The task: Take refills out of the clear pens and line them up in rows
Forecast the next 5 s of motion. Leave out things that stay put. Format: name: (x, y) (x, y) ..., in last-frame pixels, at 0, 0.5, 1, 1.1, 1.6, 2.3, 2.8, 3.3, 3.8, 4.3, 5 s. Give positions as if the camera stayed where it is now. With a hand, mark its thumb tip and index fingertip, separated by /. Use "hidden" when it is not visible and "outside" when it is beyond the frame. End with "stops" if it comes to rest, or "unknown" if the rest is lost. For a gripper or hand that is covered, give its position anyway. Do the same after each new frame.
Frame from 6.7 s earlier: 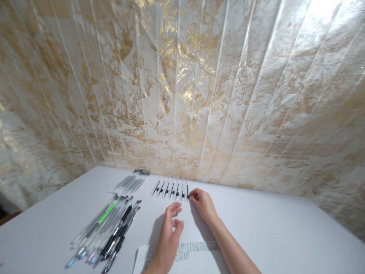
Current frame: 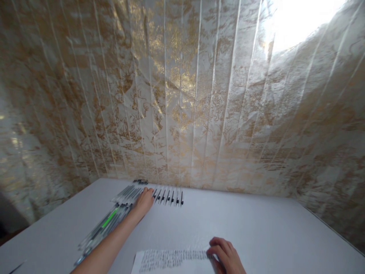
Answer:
left hand: (156, 197)/(154, 192) (156, 198)/(155, 192) (156, 198)/(154, 192) (156, 197)/(155, 192) (155, 196)/(155, 193) (139, 196)/(137, 191) (142, 195)/(145, 191) (151, 196)/(157, 193) (151, 196)/(158, 193) (149, 198)/(158, 193) (150, 198)/(156, 196)

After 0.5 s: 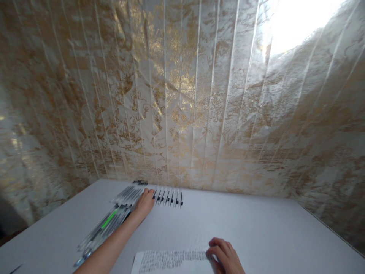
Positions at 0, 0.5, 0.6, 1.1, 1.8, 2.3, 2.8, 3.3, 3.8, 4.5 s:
left hand: (156, 199)/(154, 193) (156, 198)/(154, 193) (155, 198)/(154, 193) (155, 196)/(155, 194) (139, 197)/(137, 192) (142, 196)/(144, 192) (151, 196)/(156, 194) (150, 197)/(157, 194) (149, 198)/(157, 194) (149, 198)/(156, 197)

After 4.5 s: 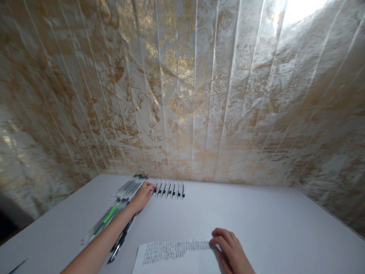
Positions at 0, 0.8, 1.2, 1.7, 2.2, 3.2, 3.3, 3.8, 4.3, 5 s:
left hand: (151, 192)/(157, 190) (154, 192)/(156, 191) (157, 191)/(156, 191) (154, 190)/(156, 190) (155, 192)/(156, 192) (156, 192)/(161, 191) (157, 192)/(161, 192) (157, 190)/(164, 189) (158, 191)/(165, 192) (163, 190)/(170, 190)

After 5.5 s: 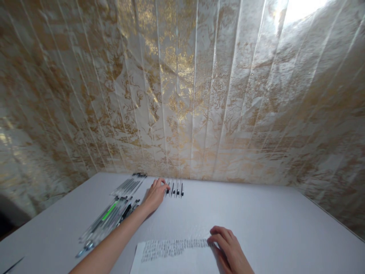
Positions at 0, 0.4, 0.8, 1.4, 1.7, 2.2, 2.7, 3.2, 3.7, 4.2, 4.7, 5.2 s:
left hand: (163, 189)/(169, 191) (162, 190)/(171, 188) (164, 193)/(175, 191) (164, 193)/(175, 191) (169, 192)/(177, 191) (171, 196)/(179, 187) (181, 228)/(188, 216) (182, 226)/(184, 208) (181, 226)/(178, 205) (181, 225)/(176, 205) (180, 225)/(179, 207) (180, 226)/(180, 207)
right hand: (216, 246)/(209, 244) (216, 246)/(208, 244) (216, 246)/(209, 244) (216, 245)/(208, 245) (215, 244)/(209, 245) (216, 247)/(208, 245) (205, 219)/(197, 213) (184, 199)/(185, 188) (178, 200)/(185, 186) (177, 204)/(186, 190) (179, 209)/(185, 196) (185, 206)/(189, 194)

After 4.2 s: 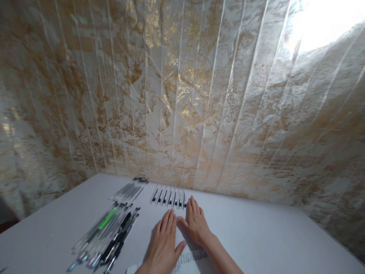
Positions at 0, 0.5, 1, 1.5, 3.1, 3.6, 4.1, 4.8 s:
clear pen barrel: hidden hidden hidden hidden hidden hidden (202, 255) (198, 263)
left hand: (182, 241)/(178, 217) (182, 241)/(181, 220) (182, 241)/(183, 220) (183, 237)/(181, 216) (167, 200)/(171, 194) (139, 194)/(136, 192) (182, 257)/(190, 257) (183, 270)/(190, 264)
right hand: (179, 216)/(189, 201) (182, 222)/(187, 207) (188, 219)/(192, 206) (221, 259)/(218, 238) unknown

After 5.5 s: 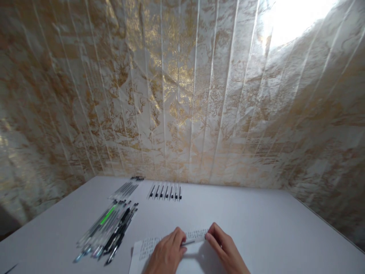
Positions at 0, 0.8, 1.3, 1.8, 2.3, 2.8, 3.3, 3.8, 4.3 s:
clear pen barrel: (191, 242) (187, 239) (185, 215) (185, 192) (183, 195) (182, 193) (182, 192) (182, 192) (181, 189)
black ink refill: hidden (189, 238) (232, 218) (190, 193) (188, 198) (186, 196) (185, 194) stops
left hand: (179, 249)/(185, 244) (186, 243)/(190, 241) (179, 229)/(181, 233) (187, 203)/(184, 201) (180, 212)/(181, 205) (178, 211)/(181, 202) (178, 212)/(181, 202) (178, 212)/(181, 202) (177, 196)/(179, 188)
right hand: (206, 233)/(211, 243) (209, 230)/(201, 230) (236, 196)/(233, 207) (189, 183)/(190, 186) (187, 207)/(188, 201) (186, 204)/(186, 199) (187, 203)/(185, 198) (186, 202)/(185, 198) (188, 198)/(186, 194)

